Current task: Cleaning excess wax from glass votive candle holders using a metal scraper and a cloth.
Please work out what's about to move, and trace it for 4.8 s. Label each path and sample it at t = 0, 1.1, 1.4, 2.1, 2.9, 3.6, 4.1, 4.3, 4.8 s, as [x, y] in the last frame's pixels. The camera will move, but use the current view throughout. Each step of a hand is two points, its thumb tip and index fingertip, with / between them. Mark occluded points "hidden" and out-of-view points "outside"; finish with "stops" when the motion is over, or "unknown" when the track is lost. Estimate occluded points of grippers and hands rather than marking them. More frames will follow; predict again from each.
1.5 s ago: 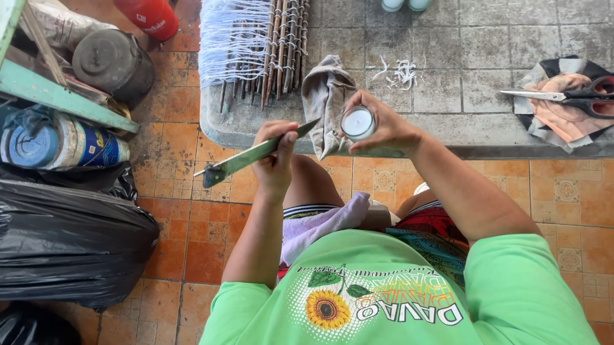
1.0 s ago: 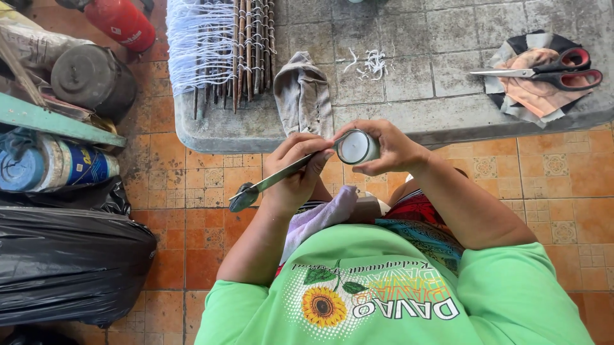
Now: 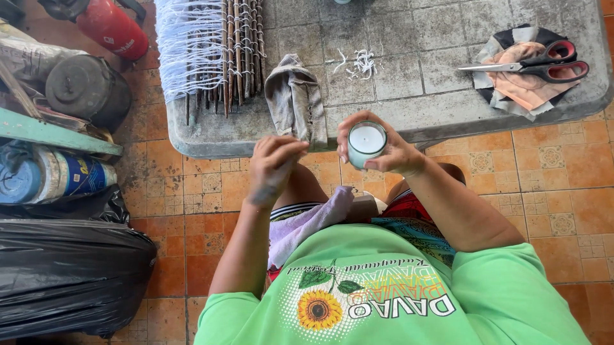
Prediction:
metal scraper knife: [278, 173] [279, 206] [258, 164] [277, 180] [264, 195] [240, 178] [240, 162] [238, 159] [240, 168]
glass votive candle: [366, 144] [354, 162] [368, 167] [394, 157] [289, 125] [292, 129] stops
left hand: [304, 151]/[307, 146] [338, 178]/[339, 171] [285, 158]/[297, 152] [308, 158]/[307, 149] [282, 179]/[283, 172] [258, 152]/[261, 146] [259, 147]/[266, 145] [252, 148]/[259, 147] [260, 151]/[264, 144]
right hand: [363, 168]/[340, 128] [352, 194]/[340, 150] [378, 192]/[342, 162] [405, 172]/[380, 137] [308, 135]/[285, 126] [305, 140]/[278, 125] [307, 142]/[281, 125] [305, 140]/[280, 126] [295, 152]/[279, 127]

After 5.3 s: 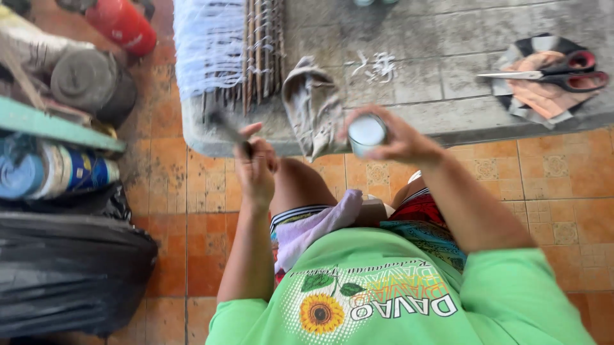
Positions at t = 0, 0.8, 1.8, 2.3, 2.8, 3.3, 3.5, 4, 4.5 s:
metal scraper knife: [240, 140] [440, 105] stops
glass votive candle: [366, 134] [436, 201] [452, 191] [434, 194] [434, 191] [433, 195] [446, 191] [432, 188] [439, 181]
grey cleaning cloth: [313, 105] [318, 115] [403, 163] [408, 183] [399, 182] [401, 185] [400, 180] [402, 175] [388, 177]
left hand: [256, 141]/[257, 129] [344, 102]/[344, 99] [406, 165]/[427, 146] [442, 184]/[441, 167] [413, 175]/[418, 172] [421, 181]/[422, 177] [412, 175]/[421, 170] [421, 173]/[430, 169] [406, 166]/[417, 161]
right hand: [359, 160]/[342, 125] [437, 209]/[413, 186] [473, 202]/[448, 176] [455, 179]/[422, 197] [443, 188]/[423, 177] [454, 172]/[417, 191] [461, 197]/[446, 174] [452, 169]/[420, 177] [485, 180]/[432, 166]

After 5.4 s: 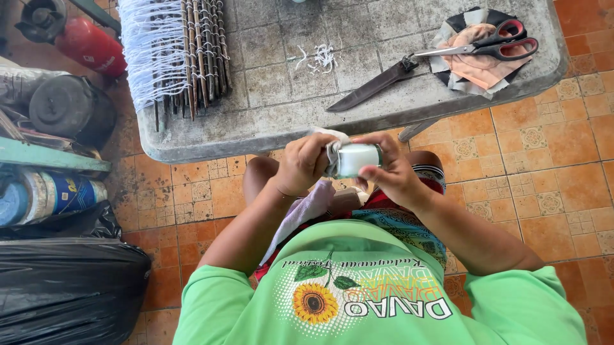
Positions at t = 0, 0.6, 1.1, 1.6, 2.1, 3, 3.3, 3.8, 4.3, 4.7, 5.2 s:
glass votive candle: [357, 160] [379, 159] [345, 168] [358, 169] [354, 176] [353, 178] [351, 176] [353, 176] [351, 176] [357, 181] [360, 164]
grey cleaning cloth: [332, 151] [319, 154] [319, 154] [326, 167] [331, 167] [322, 155] [330, 147] [325, 149] [334, 151] [348, 165] [336, 149]
left hand: [327, 148]/[338, 140] [308, 142]/[316, 139] [328, 146]/[341, 137] [335, 173]/[342, 148] [331, 169]/[331, 163] [320, 145]/[304, 131] [325, 138]/[306, 141] [334, 153]/[338, 142] [342, 161]/[344, 155] [341, 160]/[337, 161] [337, 155]/[328, 161]
right hand: [362, 171]/[353, 143] [364, 180]/[378, 141] [349, 186]/[347, 156] [351, 191]/[364, 153] [364, 185]/[354, 160] [369, 151]/[339, 175] [367, 145]/[342, 172] [360, 149]/[345, 175] [357, 153]/[339, 180] [355, 161]/[342, 186] [369, 154]/[359, 149]

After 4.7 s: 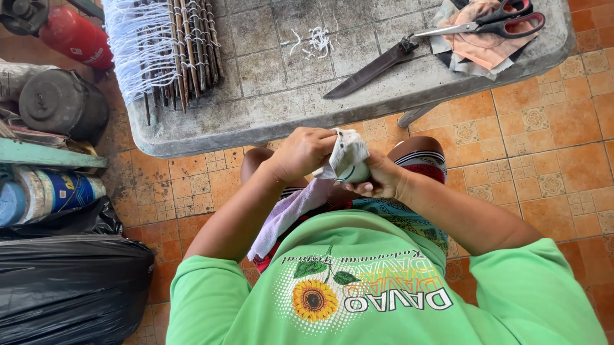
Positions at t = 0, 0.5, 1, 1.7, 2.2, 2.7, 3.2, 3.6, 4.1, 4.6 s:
glass votive candle: [355, 171] [358, 152] [353, 154] [347, 157] [349, 161] [342, 158] [360, 153] [353, 154] [351, 166] [355, 159]
grey cleaning cloth: [345, 153] [332, 138] [326, 137] [319, 138] [317, 139] [313, 141] [310, 154] [314, 139] [322, 142] [291, 144]
left hand: [338, 149]/[334, 150] [333, 144]/[324, 150] [324, 136]/[318, 147] [307, 145]/[304, 149] [313, 144]/[312, 151] [313, 141]/[325, 140] [317, 147]/[320, 142] [328, 159]/[323, 150] [327, 154]/[311, 156] [287, 146]/[288, 148]
right hand: [352, 149]/[340, 175] [367, 142]/[357, 137] [360, 165]/[353, 139] [363, 166]/[349, 139] [383, 157]/[345, 145] [343, 178]/[348, 159] [371, 172]/[374, 129] [365, 171]/[360, 132] [370, 165]/[349, 145] [379, 157]/[350, 144]

